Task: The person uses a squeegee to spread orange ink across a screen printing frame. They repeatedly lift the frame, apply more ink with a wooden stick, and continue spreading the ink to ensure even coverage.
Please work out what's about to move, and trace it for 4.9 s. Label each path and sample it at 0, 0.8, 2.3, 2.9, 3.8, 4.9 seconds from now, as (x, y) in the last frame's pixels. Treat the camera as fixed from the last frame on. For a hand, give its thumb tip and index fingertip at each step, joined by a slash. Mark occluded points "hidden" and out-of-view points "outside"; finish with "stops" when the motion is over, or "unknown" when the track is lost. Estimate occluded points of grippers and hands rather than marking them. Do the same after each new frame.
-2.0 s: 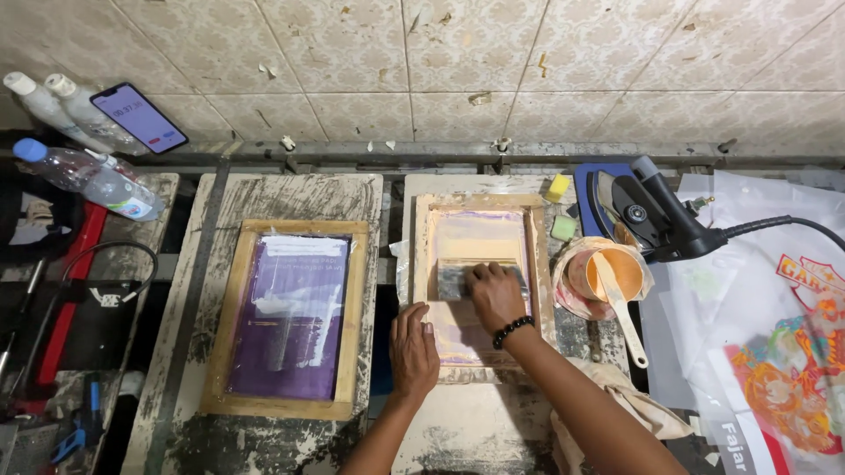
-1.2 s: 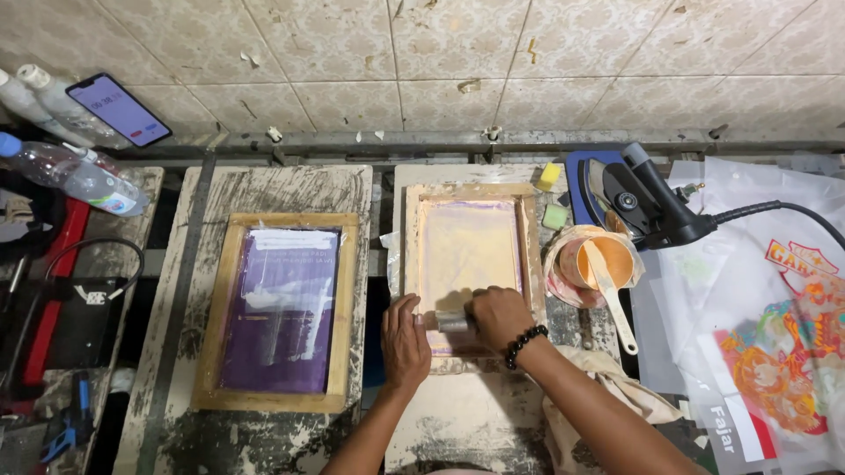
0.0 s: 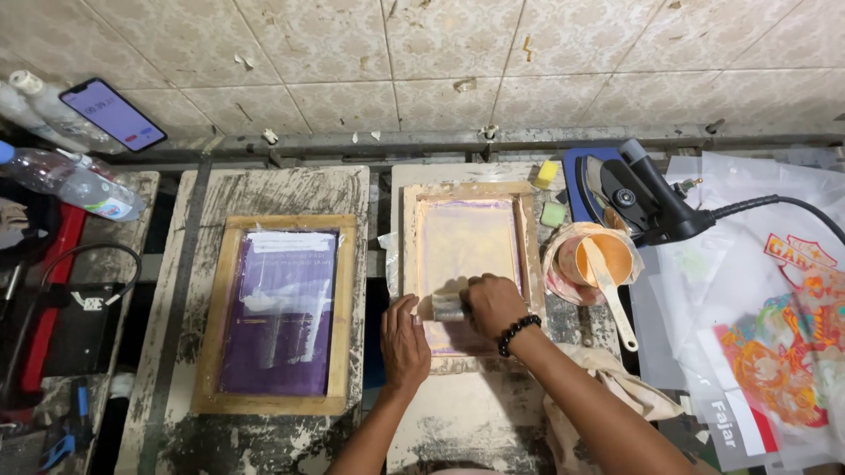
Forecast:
metal squeegee: (473, 306) (474, 280) (471, 225) (474, 303) (471, 238) (469, 282)
right hand: (473, 307)/(476, 308) (473, 288)/(472, 282) (461, 233)/(472, 236) (476, 309)/(479, 306) (459, 245)/(467, 245) (472, 289)/(456, 274)

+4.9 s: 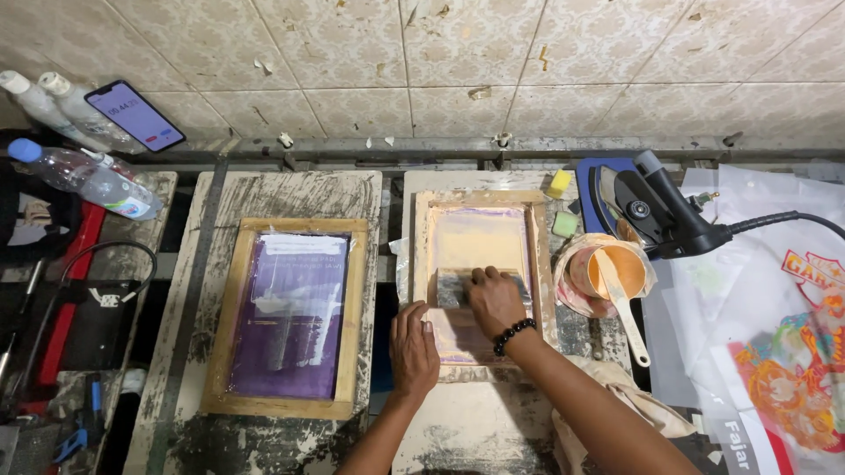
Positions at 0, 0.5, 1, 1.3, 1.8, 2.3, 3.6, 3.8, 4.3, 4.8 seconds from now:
metal squeegee: (478, 289) (478, 247) (486, 274) (477, 271) (480, 228) (483, 328) (589, 274) (592, 265) (643, 199) (601, 236)
wooden screen frame with orange ink: (482, 285) (482, 285) (482, 285) (482, 285) (482, 285) (482, 285) (486, 288) (492, 286) (498, 246) (491, 288)
left hand: (426, 323)/(428, 307) (426, 323)/(429, 308) (426, 324)/(429, 308) (425, 324)/(429, 308) (425, 324)/(429, 307) (420, 323)/(430, 306) (445, 386)/(437, 363) (446, 378)/(431, 357) (442, 269)/(426, 255) (449, 378)/(439, 349)
right hand: (481, 296)/(465, 280) (470, 253)/(479, 255) (487, 276)/(489, 282) (474, 287)/(466, 268) (476, 230)/(483, 237) (493, 334)/(493, 330) (598, 287)/(598, 287) (599, 279)/(597, 264) (632, 212)/(651, 205) (600, 245)/(609, 236)

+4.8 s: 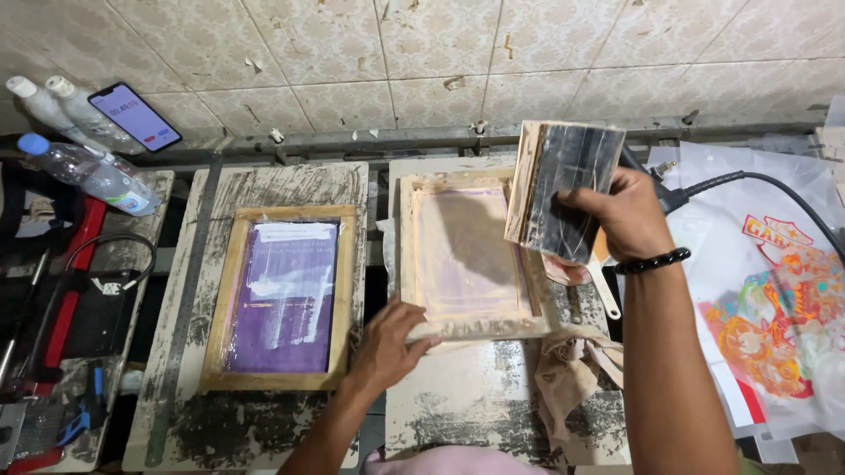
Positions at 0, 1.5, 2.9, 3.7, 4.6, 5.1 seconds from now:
metal squeegee: (562, 190) (450, 305) (445, 301) (444, 303) (444, 306) (439, 300)
wooden ink stick: (603, 288) (597, 261) (540, 256) (537, 257) (529, 272) (524, 296)
left hand: (436, 339)/(426, 315) (421, 275)/(416, 275) (427, 259)/(432, 258) (426, 260)/(432, 259) (426, 262)/(431, 262) (420, 258)/(423, 260)
right hand: (563, 198)/(570, 189) (613, 294)/(612, 295) (584, 274)/(579, 270) (583, 275)/(578, 270) (577, 287)/(572, 278) (570, 306)/(563, 303)

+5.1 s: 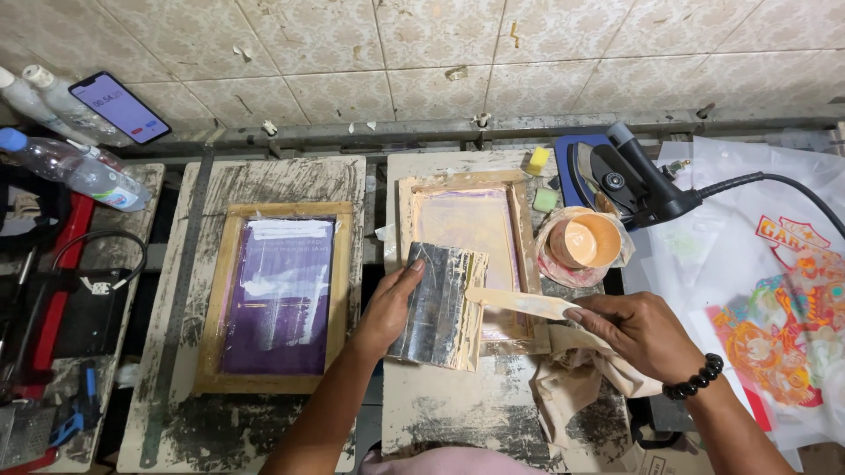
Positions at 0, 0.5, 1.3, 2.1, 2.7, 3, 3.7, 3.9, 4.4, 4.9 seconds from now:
metal squeegee: (438, 306) (432, 301) (396, 292) (390, 302) (393, 311) (394, 314) (399, 313) (400, 312) (410, 306) (440, 302)
wooden ink stick: (528, 305) (521, 335) (508, 269) (466, 259) (497, 280) (515, 262) (495, 259) (495, 269) (603, 258) (591, 262)
left hand: (419, 264)/(423, 262) (412, 260)/(418, 259) (365, 261)/(375, 259) (361, 265)/(366, 272) (360, 276)/(371, 282) (365, 279)/(375, 283) (375, 277)/(381, 281) (376, 274)/(381, 277) (373, 281)/(377, 273) (422, 289)/(418, 284)
right hand: (576, 316)/(568, 311) (570, 348)/(557, 336) (540, 301)/(532, 281) (484, 298)/(475, 278) (531, 302)/(517, 312) (521, 298)/(520, 280) (505, 309)/(503, 281) (508, 331)/(503, 299) (631, 291)/(625, 273) (581, 280)/(599, 253)

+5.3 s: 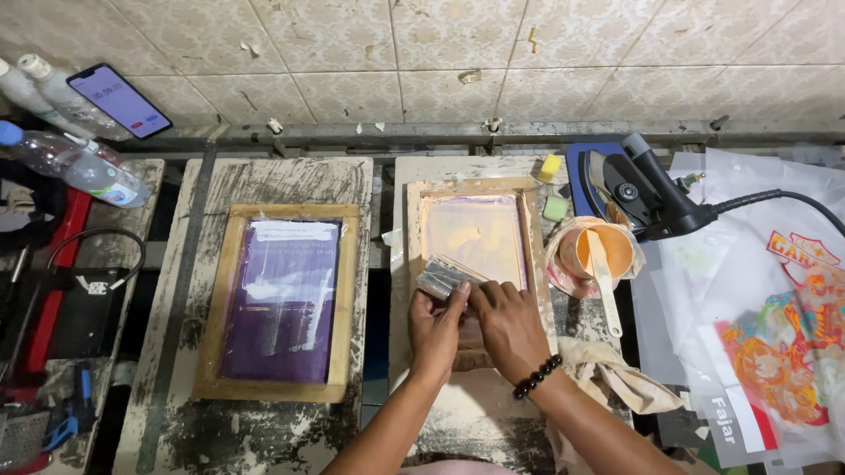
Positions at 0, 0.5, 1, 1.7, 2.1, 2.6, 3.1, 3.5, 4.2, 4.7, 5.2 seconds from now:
metal squeegee: (459, 286) (484, 203) (483, 209) (483, 239) (486, 265) (489, 298) (490, 300) (483, 296) (472, 285) (461, 293) (538, 277)
left hand: (470, 281)/(450, 285) (443, 307)/(435, 305) (445, 305)/(437, 303) (438, 304)/(439, 305) (434, 305)/(438, 308) (426, 304)/(433, 307) (416, 304)/(431, 307) (415, 305)/(427, 307) (413, 307)/(425, 310) (408, 308)/(419, 310) (425, 346)/(432, 342)
right hand: (479, 316)/(470, 299) (510, 211)/(503, 201) (505, 221)/(495, 209) (509, 251)/(507, 243) (513, 275)/(509, 267) (515, 311)/(515, 300) (506, 327)/(510, 319) (496, 323)/(497, 316) (481, 320)/(483, 318) (455, 313)/(461, 311) (534, 292)/(552, 273)

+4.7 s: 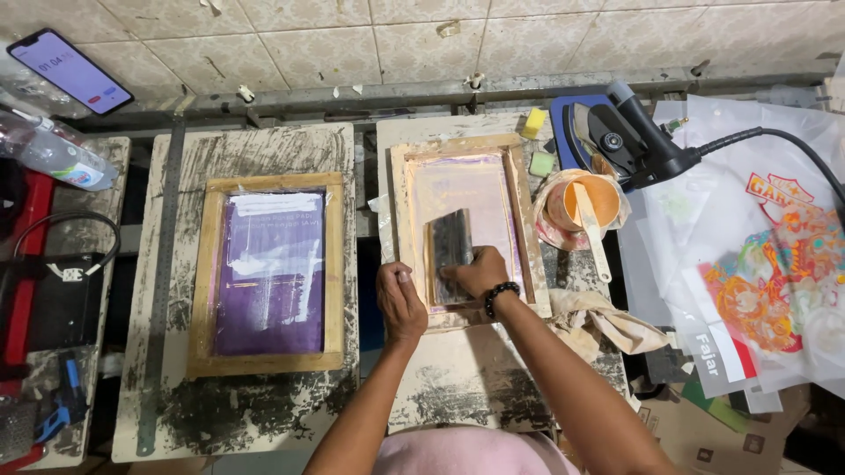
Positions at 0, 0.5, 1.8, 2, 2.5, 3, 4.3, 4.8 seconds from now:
metal squeegee: (450, 256) (527, 231) (423, 268) (423, 270) (430, 275) (438, 283) (434, 285) (422, 273)
wooden ink stick: (593, 232) (593, 232) (593, 232) (596, 232) (629, 208) (535, 227) (528, 247) (521, 288)
left hand: (398, 273)/(409, 275) (418, 307)/(424, 304) (383, 232)/(373, 238) (388, 220)/(371, 231) (396, 231)/(380, 228) (411, 228)/(416, 221) (410, 228)/(414, 218) (397, 216)/(402, 213)
right hand: (445, 276)/(451, 274) (523, 247)/(540, 227) (585, 271)/(620, 250) (608, 267)/(621, 254) (670, 254)/(656, 260) (580, 249)/(589, 254) (579, 261)/(577, 257) (570, 299)/(565, 291)

